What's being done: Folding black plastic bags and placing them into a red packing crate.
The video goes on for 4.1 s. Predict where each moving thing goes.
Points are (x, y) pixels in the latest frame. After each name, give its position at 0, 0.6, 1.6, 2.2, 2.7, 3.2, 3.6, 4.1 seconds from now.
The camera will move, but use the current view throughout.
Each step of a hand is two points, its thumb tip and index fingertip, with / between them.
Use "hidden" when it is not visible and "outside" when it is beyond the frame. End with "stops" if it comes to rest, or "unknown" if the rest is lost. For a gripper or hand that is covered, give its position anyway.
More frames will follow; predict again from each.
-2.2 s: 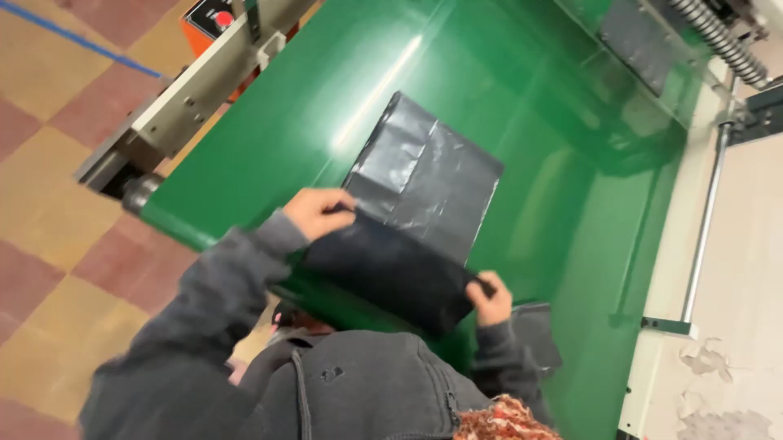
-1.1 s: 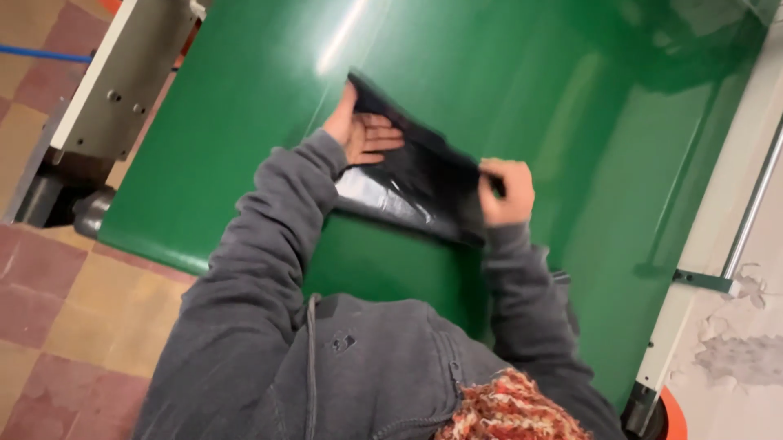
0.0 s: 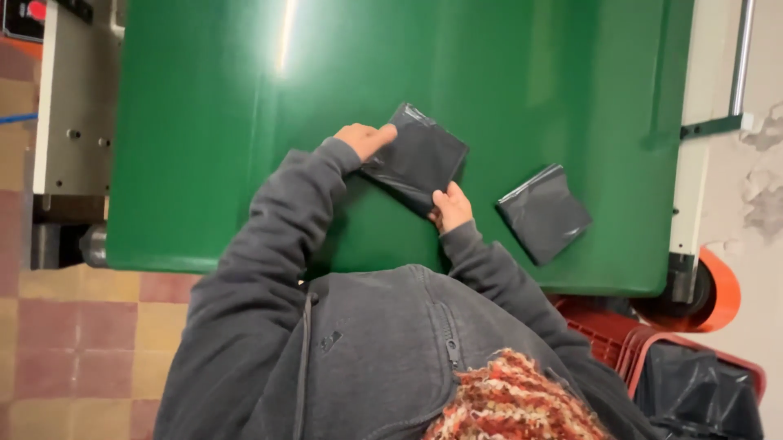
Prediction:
black plastic bag: (416, 159) (447, 149) (571, 175) (617, 317) outside hidden hidden hidden
black plastic bag: (544, 214) (544, 214) (572, 183) (596, 321) outside hidden hidden hidden
black plastic bag: hidden hidden hidden hidden hidden hidden (576, 162) (580, 189)
left hand: (392, 131)/(376, 151) (432, 136)/(423, 121) (562, 161)/(543, 134) (679, 299)/(720, 282) (609, 284)/(625, 266) (585, 272)/(599, 258) (544, 285)/(562, 246) (537, 273)/(546, 264)
right hand: (435, 192)/(439, 191) (449, 176)/(450, 173) (593, 176)/(620, 163) (647, 360)/(652, 357) outside outside (694, 304)/(708, 288) (616, 253)/(640, 245)

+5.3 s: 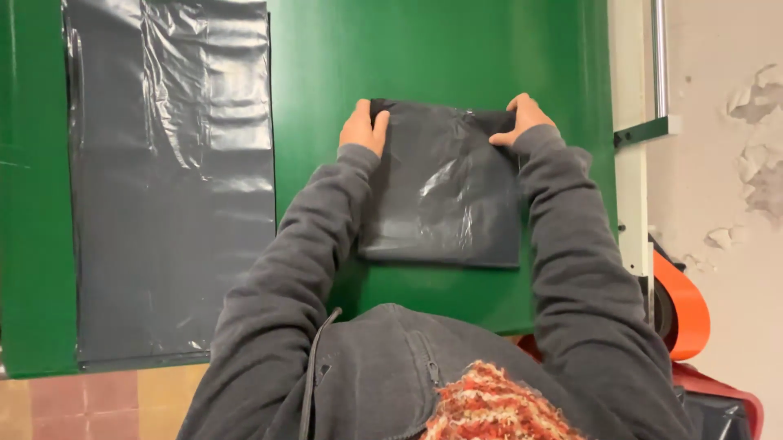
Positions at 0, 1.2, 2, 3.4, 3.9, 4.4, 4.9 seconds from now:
black plastic bag: (443, 183) (452, 219) (511, 230) (484, 251) stops
black plastic bag: (171, 177) (171, 177) (171, 177) (241, 205) (275, 161) (263, 159) (259, 208)
left hand: (385, 110)/(373, 110) (399, 258)/(399, 253) (483, 221)/(472, 216) (114, 407)/(112, 391) (99, 118)/(88, 111) (132, 158)/(194, 160) (154, 322)/(96, 288)
right hand: (492, 133)/(511, 100) (494, 269)/(491, 241) (536, 265)/(535, 264) (335, 338)/(329, 313) (283, 105)/(290, 71) (243, 137)/(234, 122) (294, 265)/(276, 259)

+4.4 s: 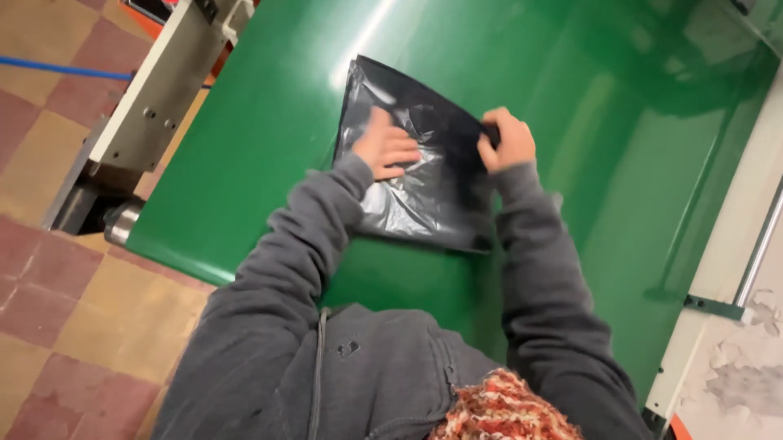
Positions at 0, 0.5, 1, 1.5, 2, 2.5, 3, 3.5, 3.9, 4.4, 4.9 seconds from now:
black plastic bag: (563, 318) (563, 318) (563, 318) (563, 318) (603, 323) (571, 327) outside outside hidden hidden hidden
black plastic bag: (418, 159) (413, 216) (459, 245) (495, 254) (655, 341) (644, 358) outside outside hidden hidden hidden
black plastic bag: hidden hidden hidden hidden hidden hidden hidden hidden hidden (654, 254) (620, 324)
left hand: (390, 113)/(411, 135) (360, 244)/(350, 196) (438, 222)/(431, 233) (478, 231)/(475, 216) (634, 304)/(622, 287) (622, 327)/(620, 312) outside (600, 427)/(611, 420) (587, 401)/(598, 392) (566, 411)/(572, 400) (532, 403)/(568, 378)
right hand: (483, 136)/(486, 123) (460, 252)/(456, 240) (441, 285)/(441, 281) (481, 271)/(476, 267) (663, 339)/(690, 344) (643, 352)/(694, 349) outside outside outside outside (612, 372)/(648, 382)

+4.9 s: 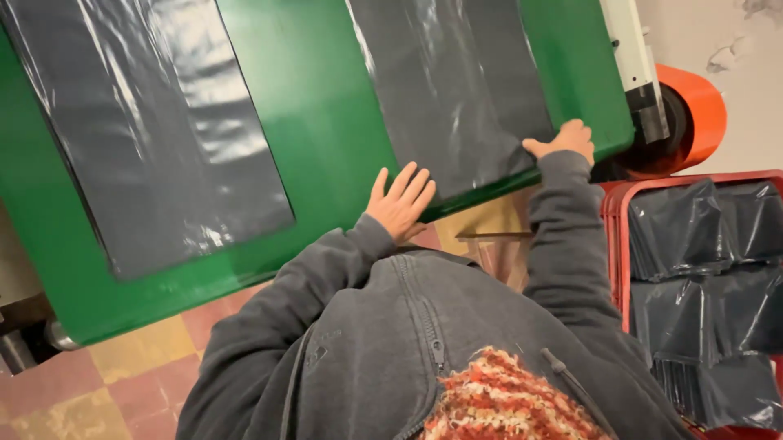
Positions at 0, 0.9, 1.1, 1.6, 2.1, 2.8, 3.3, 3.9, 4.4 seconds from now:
black plastic bag: (453, 92) (376, 74) (376, 55) (368, 50) (389, 106) (404, 97) (438, 123) (438, 133) (438, 133)
left hand: (422, 226)/(432, 182) (302, 63)/(297, 62) outside (335, 26)/(319, 12) (276, 94)/(318, 91) (347, 158)/(346, 147) (404, 127)/(408, 123) (365, 135)/(344, 106) (198, 233)/(158, 205)
right hand: (528, 139)/(570, 123) (544, 15)/(484, 30) outside outside (459, 115)/(450, 105) (418, 156)/(407, 119) (428, 182)/(415, 165) (494, 148)/(494, 141) (200, 193)/(179, 151)

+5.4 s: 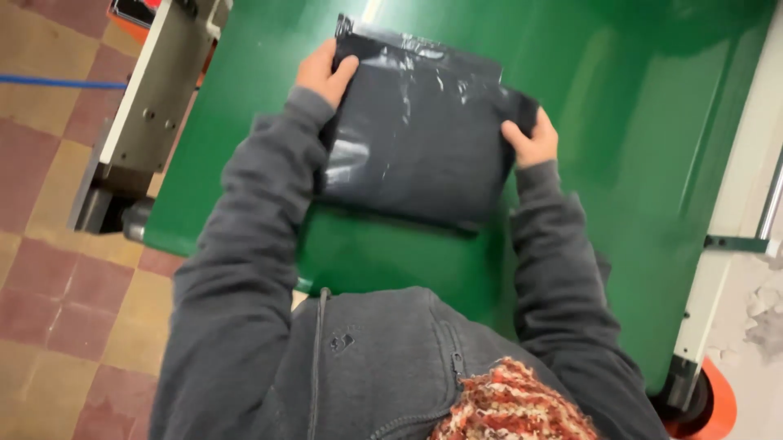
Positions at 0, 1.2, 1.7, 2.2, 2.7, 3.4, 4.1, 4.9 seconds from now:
black plastic bag: (582, 287) (582, 287) (582, 287) (582, 287) (552, 321) (521, 317) outside hidden
black plastic bag: (418, 137) (395, 167) (387, 210) (415, 214) (568, 321) (534, 318) outside hidden
left hand: (355, 58)/(349, 48) (335, 181)/(306, 137) (370, 221)/(365, 227) (410, 195)/(398, 186) (572, 293)/(561, 282) (545, 308)/(545, 291) (552, 427)/(564, 415) (520, 388)/(521, 376)
right hand: (507, 124)/(516, 98) (449, 198)/(444, 187) (380, 273)/(363, 261) (423, 238)/(420, 242) (597, 344)/(640, 350) (568, 340)/(615, 330) outside outside

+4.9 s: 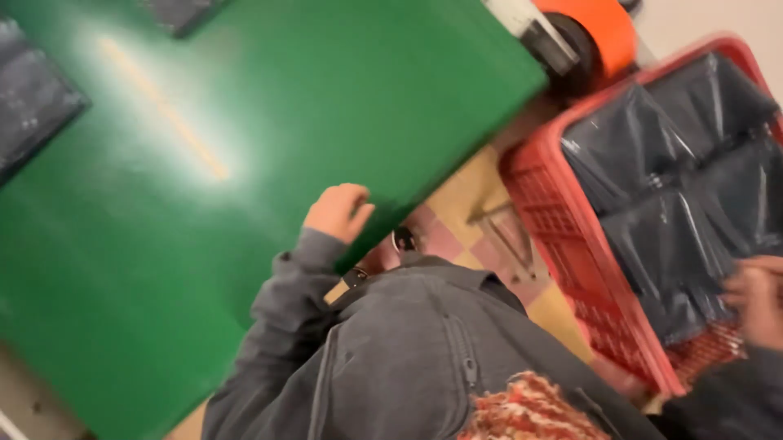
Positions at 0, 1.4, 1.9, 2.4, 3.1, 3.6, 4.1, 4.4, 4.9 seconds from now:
black plastic bag: (184, 12) (253, 129) (270, 96) (238, 98) (274, 134) (323, 132) (322, 127) (308, 120) (257, 195)
black plastic bag: (31, 98) (31, 98) (31, 98) (31, 98) (31, 98) (31, 98) (31, 98) (31, 98) outside
left hand: (367, 207)/(360, 195) (205, 161)/(209, 148) (177, 73)/(166, 76) (188, 107)/(237, 104) (259, 194)/(235, 176) (300, 127)/(314, 150) (309, 131)/(294, 135) (282, 136)/(266, 126) (174, 328)/(124, 304)
right hand: (731, 277)/(728, 274) (433, 49)/(418, 72) (286, 19)/outside (267, 27)/(259, 5) (355, 146)/(340, 129) (352, 168)/(343, 161) (331, 137)/(335, 127) (291, 152)/(276, 117) (200, 313)/(144, 278)

